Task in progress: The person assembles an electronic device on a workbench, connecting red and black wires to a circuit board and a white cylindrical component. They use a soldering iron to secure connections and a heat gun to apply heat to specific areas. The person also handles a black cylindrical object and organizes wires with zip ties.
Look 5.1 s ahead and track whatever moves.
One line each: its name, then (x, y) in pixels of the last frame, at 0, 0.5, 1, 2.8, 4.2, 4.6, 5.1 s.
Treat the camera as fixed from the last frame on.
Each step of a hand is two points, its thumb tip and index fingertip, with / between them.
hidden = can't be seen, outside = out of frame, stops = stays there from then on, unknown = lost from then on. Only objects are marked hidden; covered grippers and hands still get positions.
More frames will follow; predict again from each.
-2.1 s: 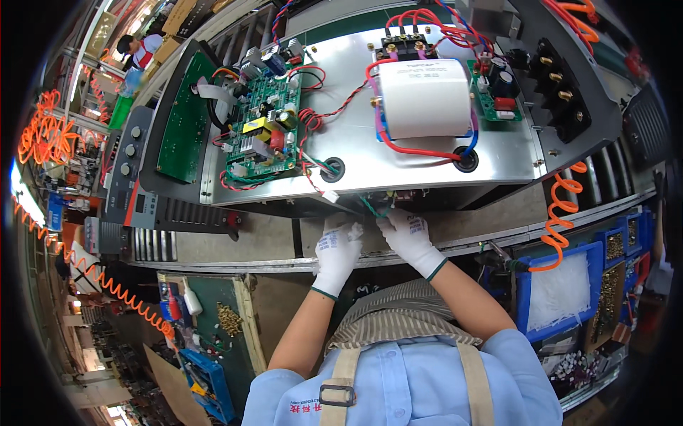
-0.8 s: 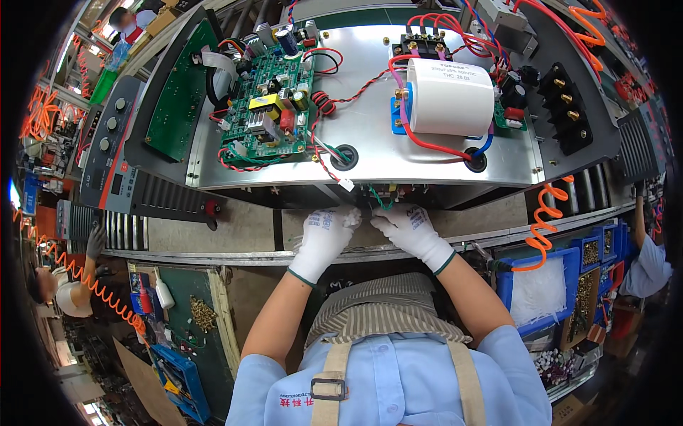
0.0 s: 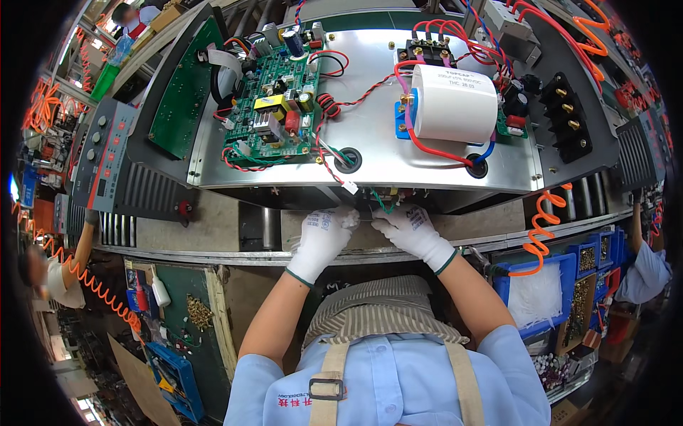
bundle of white zip ties: (350, 220) (356, 220) (357, 223) (364, 226) (383, 231) (359, 226) (354, 222)
white zip tie: (366, 220) (368, 221) hidden (375, 240) (374, 212) (382, 227) (373, 233)
left hand: (347, 224)/(351, 214) (351, 224)/(354, 216) (358, 219)/(351, 215) (367, 220)/(362, 222) (367, 209)/(366, 206) (367, 226)/(366, 210) (357, 220)/(361, 217)
right hand: (376, 225)/(379, 220) (377, 227)/(377, 221) (374, 244)/(372, 241) (403, 221)/(399, 210) (384, 207)/(380, 194) (380, 219)/(378, 206) (380, 212)/(378, 203)

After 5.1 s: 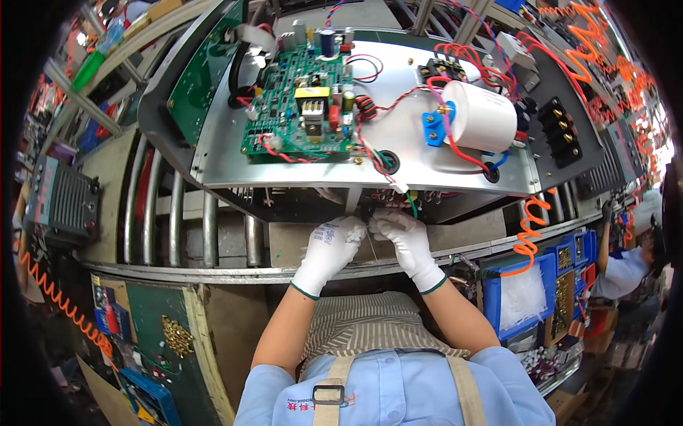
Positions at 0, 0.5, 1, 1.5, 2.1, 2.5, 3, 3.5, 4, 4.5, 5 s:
bundle of white zip ties: (353, 234) (351, 235) (352, 235) (356, 244) (363, 236) (342, 261) (360, 280) (409, 254) (403, 262) (392, 242) (379, 218)
left hand: (357, 232)/(360, 229) (354, 239)/(358, 231) (359, 232)/(357, 229) (363, 242)/(367, 232) (363, 235)/(361, 233) (344, 264)/(352, 253) (356, 285)/(359, 288) (424, 269)/(422, 277) (430, 282)/(431, 288) (415, 264)/(419, 255) (395, 218)/(418, 199)
right hand: (380, 224)/(376, 215) (377, 229)/(375, 217) (373, 234)/(372, 227) (372, 235)/(364, 210) (376, 227)/(376, 210) (377, 206)/(377, 213) (361, 286)/(362, 258) (425, 252)/(420, 238) (423, 256)/(416, 253) (433, 209)/(439, 193) (443, 188)/(424, 166)

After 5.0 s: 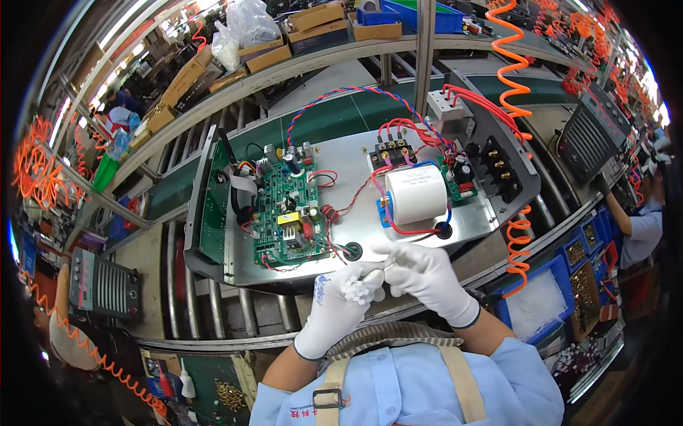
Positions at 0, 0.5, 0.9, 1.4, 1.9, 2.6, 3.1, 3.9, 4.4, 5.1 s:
bundle of white zip ties: (354, 290) (254, 228) (240, 157) (265, 274) (328, 270) (325, 284) (242, 191) (242, 277) (253, 287) (259, 308)
ferrite ring wound with red and black wire: (329, 213) (334, 227) (339, 238) (345, 252) (349, 257) (364, 249) (355, 246) (353, 248) (360, 245) (351, 244)
white zip tie: (376, 267) (398, 239) (417, 231) (373, 247) (355, 246) (348, 259) (335, 248) (334, 244) (336, 244) (351, 278)
left hand: (367, 287)/(381, 269) (337, 220)/(320, 219) (346, 169)/(337, 160) (329, 264)/(334, 238) (333, 261)/(340, 239) (335, 275)/(331, 261) (324, 203)/(314, 202) (310, 286)/(305, 263) (327, 302)/(333, 258) (317, 294)/(312, 267)
right hand: (392, 261)/(378, 246) (428, 239)/(406, 237) (455, 239)/(429, 233) (397, 250)/(384, 240) (372, 251)/(361, 240) (360, 261)/(351, 235) (351, 256)/(353, 238) (347, 248)/(357, 233) (353, 247)/(364, 233) (345, 257)/(347, 234)

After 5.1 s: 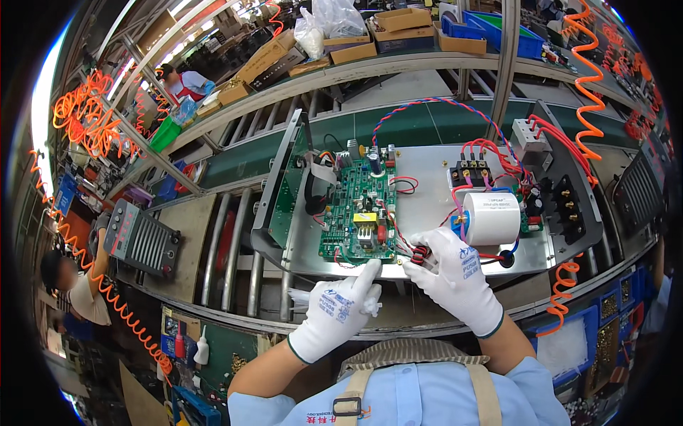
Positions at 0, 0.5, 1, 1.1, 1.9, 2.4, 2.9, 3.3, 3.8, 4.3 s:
bundle of white zip ties: (309, 298) (375, 297) (378, 295) (378, 295) (316, 299) (337, 277) (352, 286) (385, 292) (373, 287) (382, 287)
ferrite ring wound with red and black wire: (420, 255) (421, 251) (417, 249) (416, 253) (411, 248) (420, 243) (412, 247) (404, 250) stops
left hand: (371, 296)/(373, 268) (385, 292)/(371, 257) (398, 287)/(382, 261) (397, 286)/(381, 260) (379, 291)/(381, 257) (391, 277)/(396, 252) (415, 292)/(408, 282) (403, 276)/(401, 256) (396, 283)/(391, 280) (399, 282)/(398, 274)
right hand: (411, 266)/(418, 243) (414, 261)/(419, 239) (408, 257)/(415, 239) (406, 261)/(412, 242) (403, 257)/(405, 237) (428, 254)/(426, 241) (408, 276)/(406, 266) (413, 274)/(410, 261) (418, 268)/(408, 262) (414, 277)/(409, 269)

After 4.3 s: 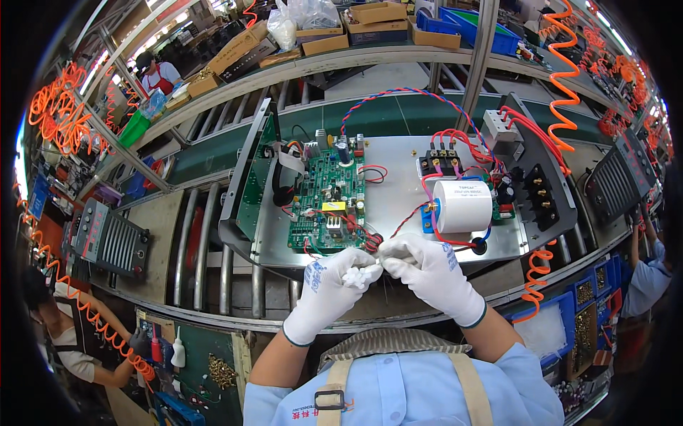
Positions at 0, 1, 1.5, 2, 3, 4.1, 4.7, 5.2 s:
bundle of white zip ties: (355, 278) (387, 284) (364, 286) (376, 308) (301, 268) (289, 201) (296, 182) (291, 182)
white zip tie: (383, 279) (383, 248) (384, 270) (368, 278) stops
white zip tie: hidden hidden hidden hidden hidden (279, 180) (305, 172) (305, 165)
left hand: (373, 272)/(371, 264) (377, 279)/(382, 271) (364, 283)/(367, 277) (393, 315)/(398, 316) (310, 251)/(315, 237) (284, 198)/(273, 183) (295, 180)/(295, 179) (297, 174)/(298, 168)
right hand: (388, 267)/(383, 259) (389, 238)/(395, 233) (388, 251)/(388, 238) (387, 315)/(363, 294) (307, 153)/(288, 162) (308, 174)/(298, 160) (318, 170)/(315, 163) (322, 173)/(323, 170)

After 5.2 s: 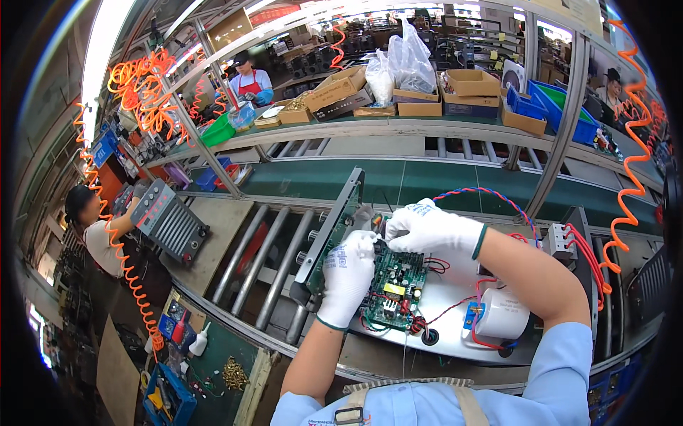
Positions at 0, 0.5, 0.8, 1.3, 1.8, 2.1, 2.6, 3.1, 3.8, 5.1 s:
open welding machine chassis: (445, 299) (445, 299) (445, 299) (445, 299) (445, 299) (445, 299) (445, 299) (445, 299) (462, 260) (457, 273)
bundle of white zip ties: (365, 249) (372, 257) (374, 255) (368, 243) (365, 243) (385, 257) (437, 293) (313, 303) (326, 193) (449, 406)
white zip tie: (381, 236) (387, 242) (385, 243) hidden hidden hidden hidden (413, 255) (413, 255) hidden
left hand: (372, 244)/(374, 237) (381, 247)/(380, 253) (383, 251)/(381, 258) (376, 242)/(373, 230) (372, 249)/(368, 246) (390, 263)/(398, 269) (459, 298)/(473, 299) (323, 292)/(328, 273) (333, 202)/(343, 204) (455, 405)/(467, 398)
right hand: (394, 250)/(396, 244) (397, 248)/(400, 247) (392, 255)/(397, 251) (378, 256)/(377, 256) (358, 234)/(351, 228) (380, 278)/(375, 257) (589, 308)/(592, 278) (612, 341)/(634, 289) (586, 217)/(580, 216) (578, 294)/(566, 284)

